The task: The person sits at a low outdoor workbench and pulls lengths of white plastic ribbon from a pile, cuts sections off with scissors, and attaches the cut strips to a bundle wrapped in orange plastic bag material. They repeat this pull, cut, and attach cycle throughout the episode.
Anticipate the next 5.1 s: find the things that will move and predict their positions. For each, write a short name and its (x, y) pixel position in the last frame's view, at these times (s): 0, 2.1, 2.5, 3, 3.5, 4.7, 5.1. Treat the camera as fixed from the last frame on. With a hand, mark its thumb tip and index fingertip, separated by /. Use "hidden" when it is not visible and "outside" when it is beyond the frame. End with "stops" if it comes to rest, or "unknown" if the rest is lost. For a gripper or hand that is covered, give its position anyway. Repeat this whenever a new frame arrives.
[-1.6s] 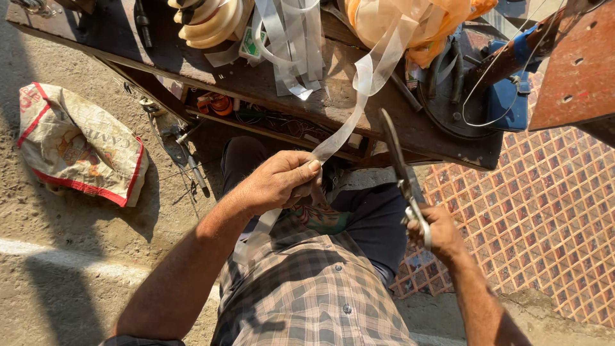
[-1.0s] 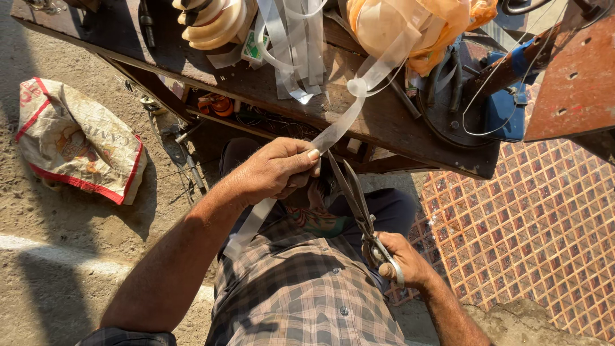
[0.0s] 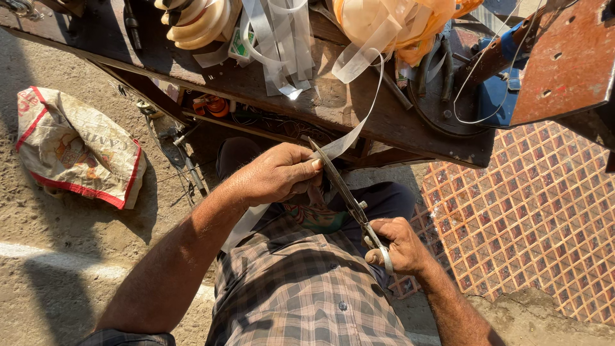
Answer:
large metal scissors: (357, 211) (404, 113) stops
orange plastic bag bundle: (397, 21) (397, 21) (397, 21) (397, 21) (397, 21) outside (381, 30)
translucent white ribbon strip: (255, 211) outside (317, 169) (346, 176) (352, 205) (355, 61) (324, 146)
translucent white ribbon strip: (370, 62) (374, 53) (398, 50) (398, 77) (379, 82) (394, 123) (411, 132)
left hand: (322, 161)/(319, 183) outside (339, 122)/(342, 125) (376, 173)/(380, 163) (328, 162)/(337, 163) outside (329, 107)/(339, 113)
right hand: (368, 261)/(374, 248) (391, 77)/(406, 50) (427, 66)/(434, 66) (405, 137)/(414, 112) (378, 134)/(407, 94) (384, 215)/(385, 207) (393, 197)/(391, 186)

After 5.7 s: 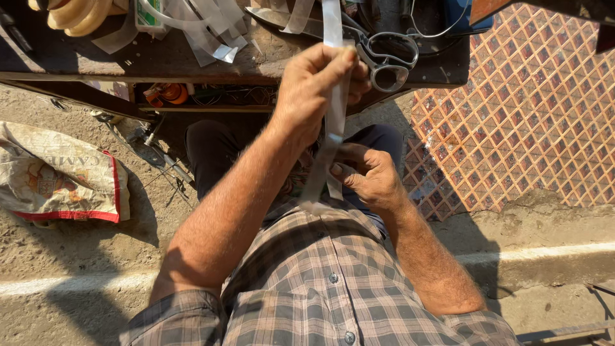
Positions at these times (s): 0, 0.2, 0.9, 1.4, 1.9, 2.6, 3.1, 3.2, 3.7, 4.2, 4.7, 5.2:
translucent white ribbon strip: (329, 139) (318, 122) (327, 106) (330, 120) (297, 96) (296, 95) (299, 99) (302, 98) (311, 80) (306, 71) (279, 135) (264, 145)
translucent white ribbon strip: (334, 101) (333, 129) (328, 110) (325, 111) (314, 116) (315, 118) (308, 113) (311, 119) (323, 140) (318, 138) (279, 135) (264, 145)
left hand: (346, 56)/(353, 66) (334, 8)/(346, 21) unknown
right hand: (333, 171)/(326, 156) (334, 171)/(325, 160) (329, 173)/(326, 165) (342, 164)/(338, 162) (331, 162)/(332, 163) (327, 172)/(333, 168) (325, 171)/(337, 157) (325, 173)/(338, 156) (336, 196)/(346, 177) (331, 195)/(341, 181) (366, 121)/(375, 111) (395, 90)/(391, 63)

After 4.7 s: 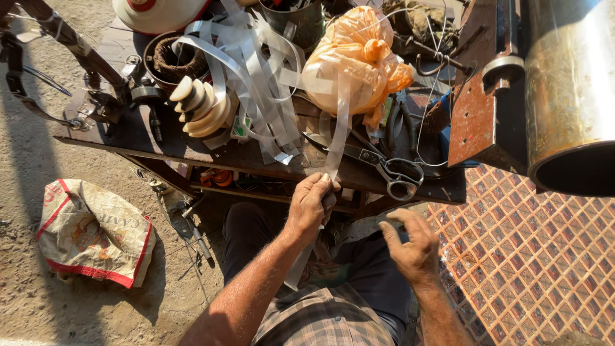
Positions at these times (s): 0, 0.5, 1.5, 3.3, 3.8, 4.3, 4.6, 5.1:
large metal scissors: (373, 159) (375, 166) (363, 234) (381, 164) (381, 167) (385, 170) stops
translucent white ribbon strip: (312, 226) (299, 232) (304, 194) hidden (175, 123) (235, 188) (298, 176) (349, 218)
translucent white ribbon strip: (312, 226) (299, 232) (312, 184) hidden hidden hidden hidden hidden
translucent white ribbon strip: hidden hidden (341, 113) (341, 113) (341, 113) (341, 113) (340, 122) (352, 151)
left hand: (326, 177)/(336, 190) (318, 188)/(323, 205) (314, 182)/(323, 197) unknown
right hand: (384, 225)/(392, 218) (409, 204)/(406, 184) (385, 273)/(392, 272) (408, 193)/(406, 179) (399, 198)/(396, 180) (350, 126)/(367, 100) (339, 135)/(339, 131) (362, 216)/(360, 205)

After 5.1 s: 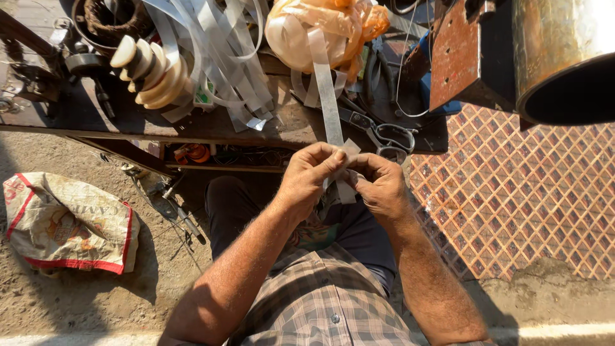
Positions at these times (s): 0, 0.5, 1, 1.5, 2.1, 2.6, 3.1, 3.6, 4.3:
translucent white ribbon strip: (332, 178) (314, 191) (324, 165) (327, 164) (340, 173) (318, 159) (315, 156) (310, 156) (312, 160)
translucent white ribbon strip: (329, 106) (323, 139) (330, 157) (325, 164) (320, 161) (317, 166) (309, 166) (309, 166) (317, 150)
left hand: (339, 152)/(343, 157) (319, 104)/(323, 105) (320, 83)/(327, 85) (327, 83)/(335, 88) (338, 189)/(341, 179) (321, 170)/(330, 166) (315, 166)/(327, 160) (312, 165)/(326, 164) (318, 166)/(331, 172)
right hand: (345, 174)/(342, 163) (329, 205)/(333, 198) (331, 215)/(327, 205) (326, 216)/(328, 215) (334, 217)/(336, 202) (327, 214)/(337, 202) (331, 219)/(337, 197) (330, 218)/(334, 204) (330, 227)/(347, 224)

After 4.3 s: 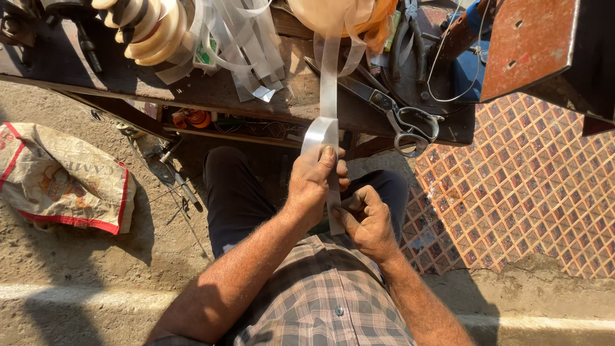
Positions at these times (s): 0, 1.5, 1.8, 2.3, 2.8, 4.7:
large metal scissors: (383, 102) (383, 102) (382, 100) (387, 166) (387, 172) (388, 99)
translucent white ribbon strip: (322, 139) (298, 148) (264, 159) (251, 157) (299, 160) hidden
translucent white ribbon strip: (330, 130) (310, 105) (300, 106) (314, 112) (337, 109) hidden
left hand: (329, 148)/(342, 154) (308, 95)/(317, 107) (301, 98)/(308, 115) (327, 100)/(334, 115) (356, 97)/(359, 111) unknown
right hand: (335, 212)/(353, 211) (369, 179)/(380, 175) (409, 144)/(415, 127) (377, 194)/(382, 198) (384, 209)/(387, 210) (422, 126)/(417, 111)

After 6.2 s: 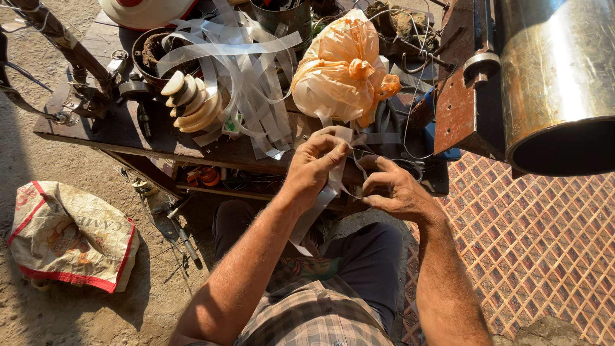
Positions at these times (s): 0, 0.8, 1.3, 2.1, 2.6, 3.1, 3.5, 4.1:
orange plastic bag bundle: (341, 71) (341, 71) (341, 71) (338, 60) (338, 54) (337, 52) (335, 52) (333, 58)
translucent white ribbon strip: (319, 202) (316, 148) (274, 176) (310, 174) (311, 182) (318, 182) (314, 183) (332, 161)
long translucent white ribbon: (354, 159) (336, 98) (327, 87) (320, 76) (327, 54) (317, 62) (318, 61) (338, 134)
left hand: (337, 144)/(343, 145) (296, 262)/(302, 265) (288, 181)/(286, 176) (357, 155)/(358, 147) (349, 111)/(357, 96) (344, 108)/(349, 92) (348, 106)/(357, 90) (358, 82)/(351, 66)
right hand: (370, 201)/(365, 193) (374, 140)/(360, 116) (333, 112)/(350, 87) (318, 95)/(333, 68) (339, 104)/(345, 91) (332, 82)/(336, 71) (327, 70)/(341, 52) (378, 201)/(386, 195)

